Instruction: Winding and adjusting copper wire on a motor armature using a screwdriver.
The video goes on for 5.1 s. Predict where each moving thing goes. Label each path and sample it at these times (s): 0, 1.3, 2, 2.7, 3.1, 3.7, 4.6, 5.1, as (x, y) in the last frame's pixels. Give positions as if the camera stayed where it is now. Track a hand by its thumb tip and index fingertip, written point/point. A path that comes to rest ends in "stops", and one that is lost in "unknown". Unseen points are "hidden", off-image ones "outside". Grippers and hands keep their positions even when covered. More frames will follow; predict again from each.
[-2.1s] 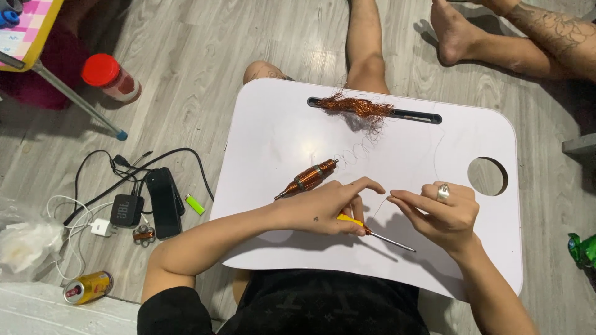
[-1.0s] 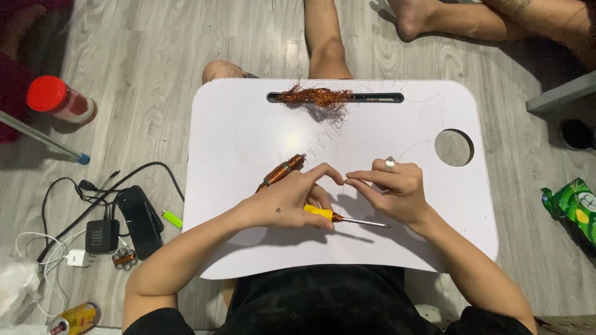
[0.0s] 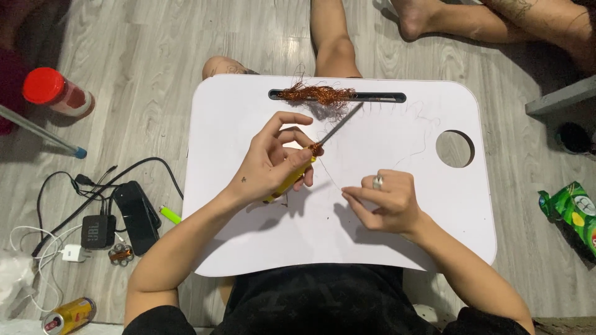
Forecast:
yellow-handled screwdriver: (316, 152) (340, 230) (340, 207) (335, 201) (335, 240) (317, 152) (336, 198) (333, 180)
thin curly copper wire strand: (341, 190) (355, 176) (358, 186) (346, 181) (374, 160) (371, 176) (370, 176) (357, 184)
left hand: (307, 150)/(311, 120) (326, 237)/(344, 187) (335, 219)/(334, 211) (325, 210)/(333, 180) (326, 245)/(343, 224) (316, 159)/(308, 152) (335, 207)/(340, 195) (327, 188)/(326, 182)
right hand: (346, 190)/(349, 193) (360, 172)/(360, 178) (370, 183)/(364, 184) (351, 180)/(351, 188) (380, 159)/(378, 162) (380, 175)/(375, 176) (379, 168)/(374, 170) (365, 180)/(360, 184)

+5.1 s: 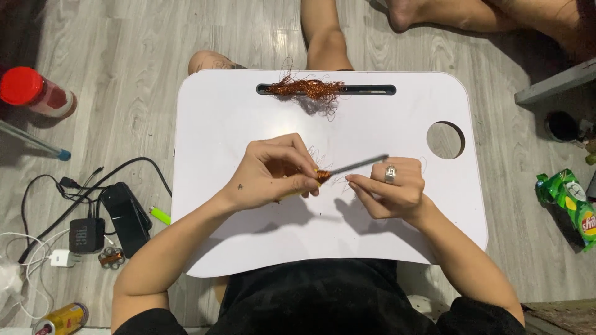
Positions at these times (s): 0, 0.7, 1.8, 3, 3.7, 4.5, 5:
yellow-handled screwdriver: (322, 176) (326, 170) (340, 218) (332, 196) (315, 163) (320, 172) (322, 225)
thin curly copper wire strand: (346, 179) (363, 164) (348, 176) (345, 158) (369, 148) (351, 161) (356, 165)
left hand: (316, 184)/(315, 178) (322, 182)/(322, 172) (329, 221)/(339, 183) (321, 196)/(329, 142) (303, 169)/(312, 167) (315, 179)/(322, 164) (311, 234)/(323, 220)
right hand: (355, 175)/(350, 178) (368, 159)/(368, 163) (352, 169)/(361, 171) (352, 156)/(353, 162) (375, 141)/(381, 145) (358, 158)/(361, 167) (362, 155)/(367, 159)

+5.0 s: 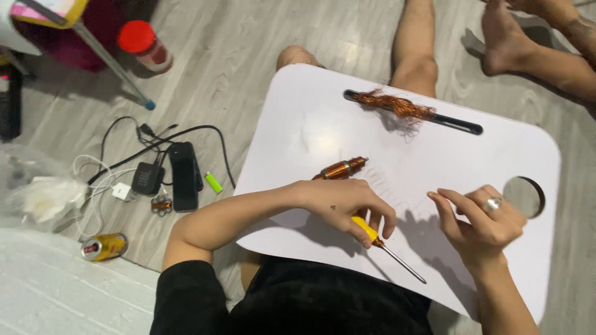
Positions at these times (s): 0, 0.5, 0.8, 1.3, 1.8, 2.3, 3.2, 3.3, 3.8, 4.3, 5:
yellow-handled screwdriver: (379, 243) (390, 169) (386, 127) (398, 219) (375, 244) (393, 175) (381, 139) (376, 137) (387, 166) (403, 192) (400, 213)
thin curly copper wire strand: (427, 195) (454, 185) (423, 186) (429, 182) (455, 188) (477, 173) (409, 188) (409, 189) (422, 187) (426, 179) (434, 178)
left hand: (365, 248)/(381, 238) (376, 178)/(382, 182) (378, 143)/(386, 139) (382, 229)/(410, 201) (360, 252)/(397, 234) (386, 187)/(381, 179) (386, 153)/(374, 148) (380, 150)/(368, 144) (386, 186)/(378, 156) (389, 199)/(401, 191) (385, 220)/(395, 210)
right hand: (437, 187)/(442, 193) (468, 180)/(473, 191) (429, 190)/(427, 191) (439, 183)/(431, 185) (476, 173)/(484, 179) (502, 165)/(502, 181) (415, 189)/(412, 203) (414, 191)/(412, 203) (427, 183)/(424, 194) (434, 179)/(429, 177) (444, 173)/(439, 177)

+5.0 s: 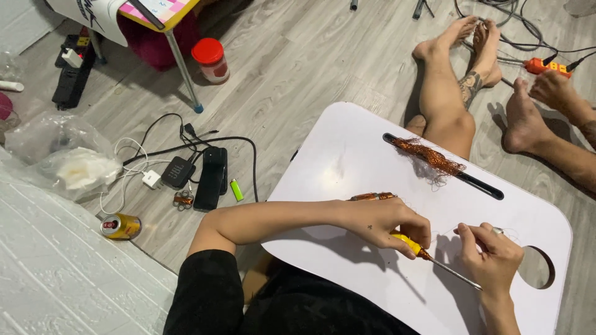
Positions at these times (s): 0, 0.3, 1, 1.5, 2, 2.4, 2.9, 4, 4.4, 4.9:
yellow-handled screwdriver: (424, 254) (409, 268) (424, 200) (431, 236) (426, 271) (411, 271) (411, 257) (417, 252) (426, 250) (432, 212)
thin curly copper wire strand: (454, 230) (453, 227) (452, 227) (444, 228) (442, 229) (449, 231) (456, 231) (484, 237) (485, 233) (469, 232)
left hand: (409, 258)/(419, 250) (398, 269)/(428, 238) (420, 208)/(416, 198) (418, 255)/(422, 233) (413, 266)/(422, 266) (406, 260)/(410, 260) (400, 252)/(402, 250) (403, 249)/(412, 245) (410, 243)/(438, 241) (414, 206)/(439, 205)
right hand: (465, 227)/(460, 230) (463, 229)/(462, 228) (460, 229)/(454, 231) (453, 228)/(447, 236) (445, 230)/(445, 233) (461, 232)/(461, 234) (467, 230)/(466, 235) (524, 224)/(519, 231) (527, 215)/(522, 224) (484, 223)/(518, 206)

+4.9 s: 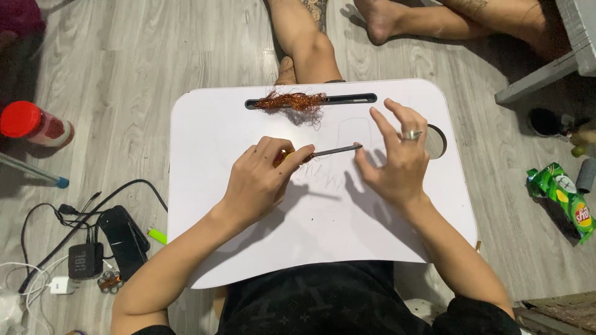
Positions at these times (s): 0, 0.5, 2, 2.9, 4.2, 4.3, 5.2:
yellow-handled screwdriver: (310, 155) (312, 154) (303, 151) (327, 226) (325, 212) (321, 203) (323, 218)
thin curly copper wire strand: (350, 154) (319, 170) (307, 190) (332, 181) (325, 182) (325, 182) (327, 177)
left hand: (295, 159)/(311, 147) (294, 157)/(316, 144) (291, 160)/(310, 140) (314, 231)/(332, 206) (315, 218)/(326, 209) (311, 212)/(319, 208) (311, 223)/(328, 174)
right hand: (359, 138)/(371, 108) (328, 173)/(320, 172) (323, 201)/(310, 202) (338, 175)/(338, 175) (331, 178)/(334, 179) (331, 177)/(335, 180) (332, 174)/(336, 175)

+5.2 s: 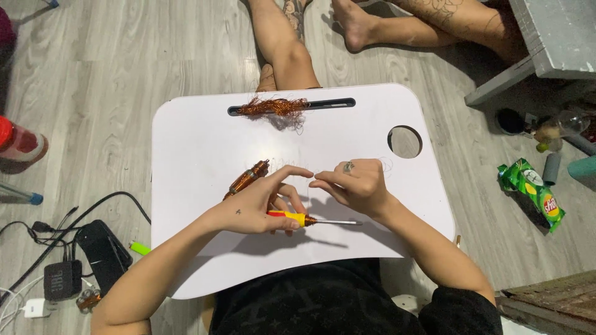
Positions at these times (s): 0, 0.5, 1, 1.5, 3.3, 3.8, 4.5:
yellow-handled screwdriver: (308, 221) (302, 204) (278, 152) (307, 222) (311, 218) (311, 214) (294, 202)
thin curly copper wire strand: (310, 181) (311, 176) (310, 174) (312, 175) (330, 157) (330, 157) (302, 188)
left hand: (296, 226)/(311, 177) (294, 213)/(303, 203) (268, 165)/(284, 161) (295, 223)/(308, 179) (305, 225)/(312, 225) (305, 217)/(309, 221) (282, 208)/(294, 209)
right hand: (315, 177)/(318, 178) (318, 175)/(332, 178) (315, 177)/(316, 182) (317, 178)/(323, 179) unknown

